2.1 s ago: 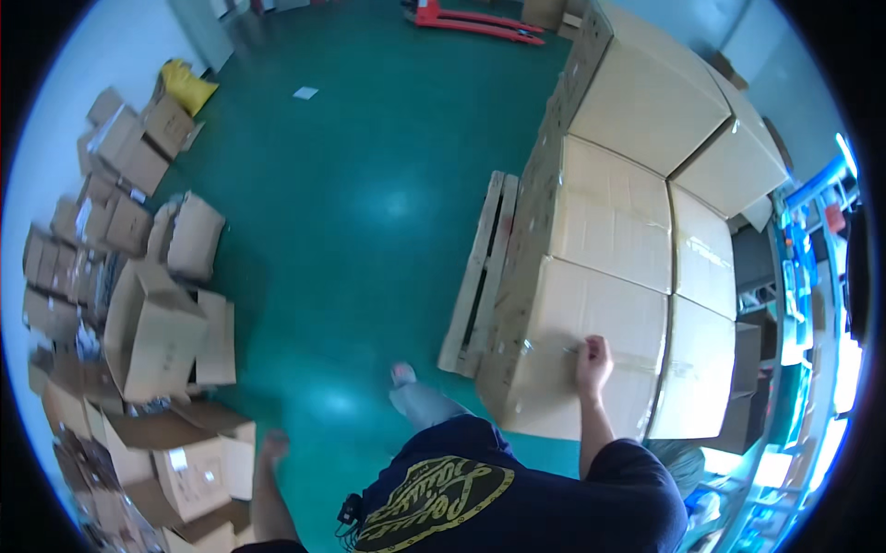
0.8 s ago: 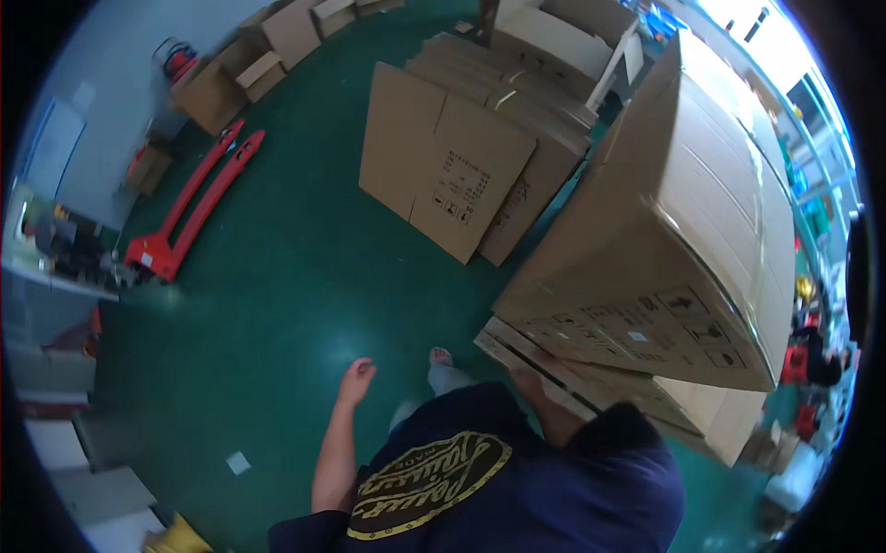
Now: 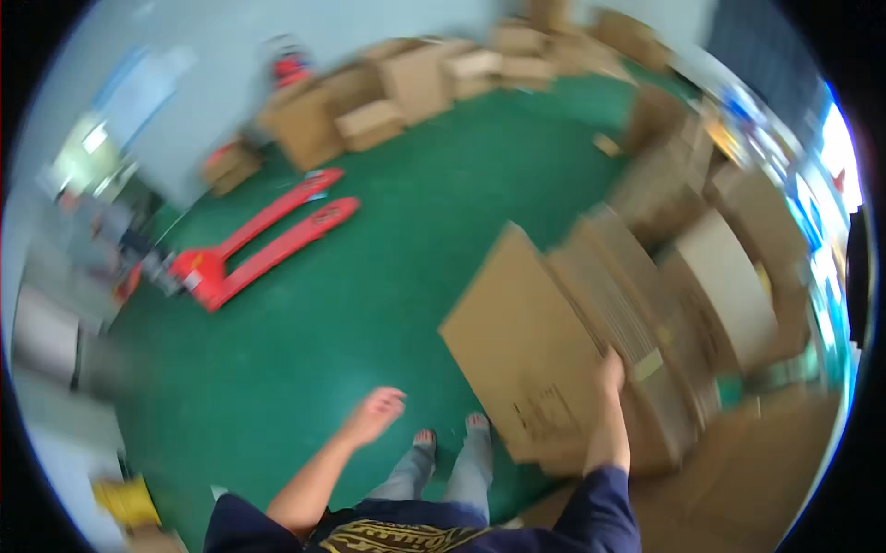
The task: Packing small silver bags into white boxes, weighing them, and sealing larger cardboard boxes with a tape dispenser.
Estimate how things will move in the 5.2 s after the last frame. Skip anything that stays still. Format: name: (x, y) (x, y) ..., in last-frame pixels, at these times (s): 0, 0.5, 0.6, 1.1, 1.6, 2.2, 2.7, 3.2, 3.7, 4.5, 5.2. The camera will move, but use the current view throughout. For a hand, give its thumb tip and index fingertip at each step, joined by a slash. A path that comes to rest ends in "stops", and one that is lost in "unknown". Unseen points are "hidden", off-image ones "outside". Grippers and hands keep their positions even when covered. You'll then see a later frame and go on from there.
flattened cardboard carton: (526, 346) (500, 362) (499, 369) (443, 470) outside hidden hidden hidden outside outside outside
left hand: (399, 409)/(401, 397) (413, 466)/(408, 457) (411, 459)/(406, 448) (407, 464)/(438, 443) outside outside unknown
right hand: (598, 357)/(608, 345) (553, 386)/(558, 373) (546, 391)/(548, 381) (465, 507)/(472, 493) outside unknown

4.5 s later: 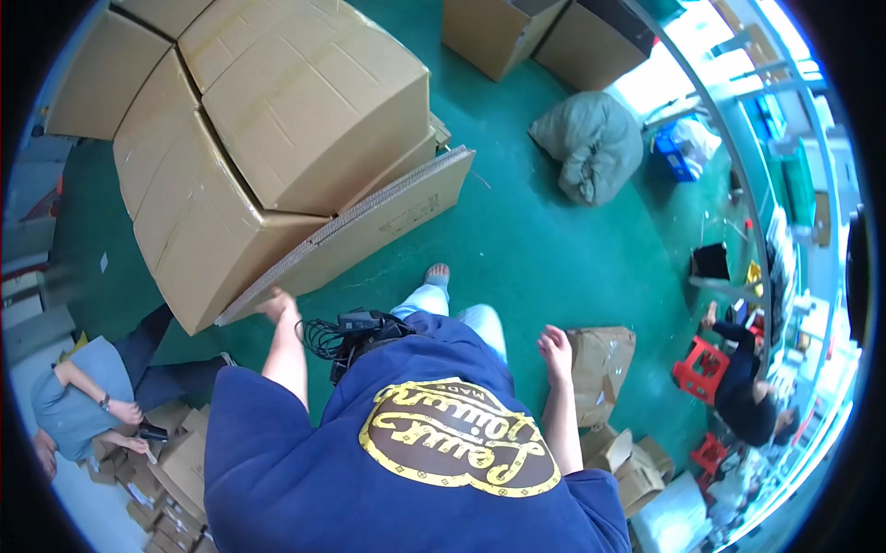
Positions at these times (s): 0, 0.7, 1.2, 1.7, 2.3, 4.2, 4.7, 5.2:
flattened cardboard carton: (357, 232) (379, 197) hidden hidden hidden hidden hidden hidden
left hand: (274, 286)/(263, 299) (352, 170)/(363, 172) (404, 54)/(414, 73) outside outside outside unknown
right hand: (544, 335)/(546, 326) (576, 136)/(570, 133) (626, 51)/(622, 56) outside outside outside unknown

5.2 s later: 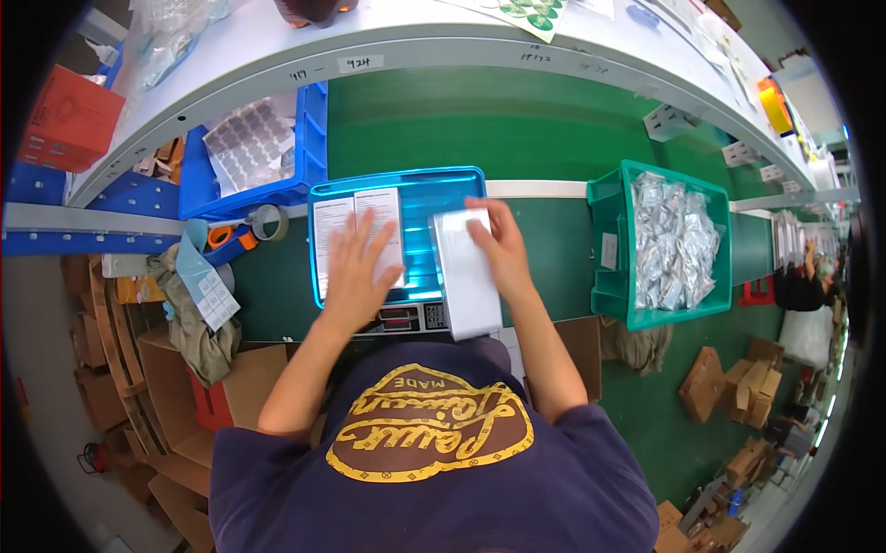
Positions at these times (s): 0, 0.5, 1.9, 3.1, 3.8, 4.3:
small white box: (467, 274) (423, 222) stops
small white box: (667, 122) (667, 122) (510, 156) (428, 285) (440, 315) (439, 337)
small silver bag: hidden hidden (698, 225) (458, 318) (464, 329) (455, 320)
left hand: (399, 270)/(389, 226) (405, 228)/(405, 186) (549, 174)/(526, 113) (441, 336)/(402, 255) (465, 362)/(434, 319) (435, 354)/(418, 302)
right hand: (467, 226)/(469, 205) (632, 220)/(639, 210) (695, 207)/(699, 215) (458, 333)/(477, 316) (485, 357)/(481, 333) (462, 381)/(480, 307)

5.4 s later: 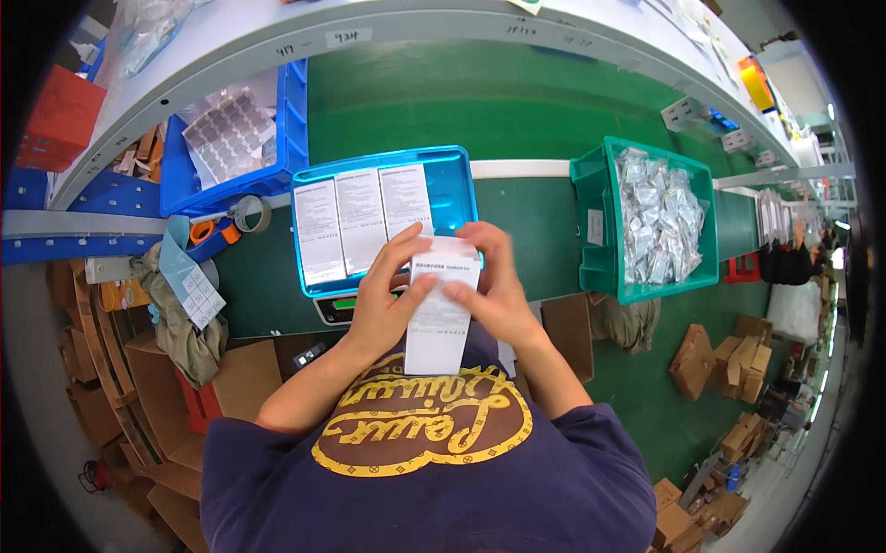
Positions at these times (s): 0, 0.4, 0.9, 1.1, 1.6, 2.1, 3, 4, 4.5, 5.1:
small white box: (440, 307) (457, 204) stops
small white box: (681, 113) (681, 113) (681, 113) (681, 113) (651, 114) (600, 118) (467, 328) (454, 356) (458, 352) (447, 331)
small silver bag: hidden hidden (640, 212) (660, 220) hidden hidden (540, 335) (472, 368) (457, 342) (445, 321)
left hand: (435, 286)/(431, 242) (385, 253)/(378, 207) (437, 169)/(443, 146) (594, 64)/(618, 38) (619, 95)/(689, 63) (550, 165)/(575, 98) (433, 338)/(466, 262) (435, 365)/(443, 337) (444, 384)/(441, 314) (441, 377)/(416, 267)
right hand: (452, 279)/(462, 246) (457, 157)/(460, 148) (637, 221)/(650, 211) (664, 214)/(670, 208) (664, 96)/(680, 97) (620, 123)/(618, 119) (551, 358)/(591, 325) (493, 390)/(500, 360) (473, 377)/(480, 338) (528, 331)/(532, 289)

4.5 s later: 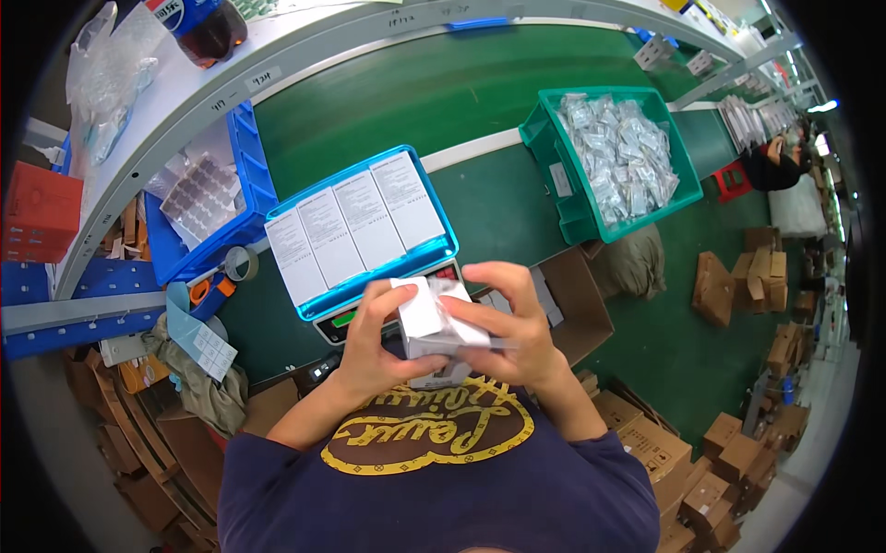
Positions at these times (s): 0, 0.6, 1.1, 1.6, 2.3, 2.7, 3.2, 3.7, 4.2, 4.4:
small white box: (440, 325) (426, 310) (413, 340) (405, 342) (346, 217) (347, 219) (347, 219) (347, 219) (340, 217) (287, 273)
left hand: (441, 363)/(412, 292) (427, 352)/(383, 260) (415, 335)/(407, 290) (407, 335)/(386, 299) (300, 173)/(293, 169) (212, 297)/(216, 290) (221, 283)/(223, 278) (236, 270)/(235, 264) (332, 239)/(307, 223) (286, 291)/(262, 267)
right hand: (458, 343)/(451, 303) (498, 285)/(492, 246) (426, 299)/(422, 292) (414, 339)/(397, 312) (329, 167)/(346, 142) (507, 169)/(506, 161) (487, 170)/(481, 164) (467, 173)/(463, 166) (340, 249)/(354, 200) (319, 298)/(311, 238)

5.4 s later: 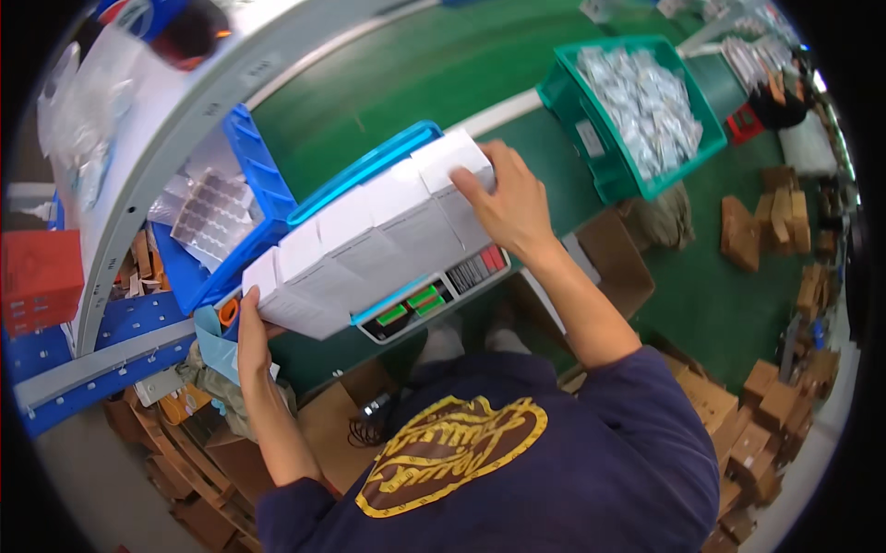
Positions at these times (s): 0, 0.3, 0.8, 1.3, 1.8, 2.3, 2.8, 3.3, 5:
small white box: (313, 271) (383, 306) (601, 290) (575, 251) (542, 263) (534, 259) (603, 256) hidden hidden
small white box: (360, 245) (476, 274) (640, 288) (600, 264) (563, 275) (558, 272) (633, 263) hidden hidden
small white box: (411, 216) (560, 249) (665, 288) (618, 277) (576, 289) (570, 286) (643, 274) hidden hidden
small white box: (460, 188) (630, 229) (688, 289) (635, 290) (589, 300) (587, 298) hidden hidden hidden
small white box: (271, 290) (333, 347) (574, 295) (558, 243) (528, 251) (521, 238) (593, 242) hidden hidden
small white box: (620, 2) (620, 2) (620, 2) (620, 2) (620, 2) (620, 2) (620, 2) (620, 2) (623, 355)
small silver bag: hidden hidden hidden hidden hidden hidden hidden (630, 132) (627, 320)
left hand: (248, 286)/(269, 282) (294, 364)/(276, 313) (568, 298)/(547, 279) (555, 227)/(543, 232) (537, 241)/(532, 240) (553, 253)/(544, 247) (588, 258)/(591, 255) (569, 27)/outside (584, 345)/(594, 309)
right hand: (453, 170)/(474, 155) (616, 239)/(619, 195) (689, 288)/(696, 279) (639, 291)/(644, 291) (585, 306)/(588, 310) (567, 294)/(564, 278) (654, 287)/(642, 278) (624, 142)/(620, 115) (625, 348)/(624, 331)

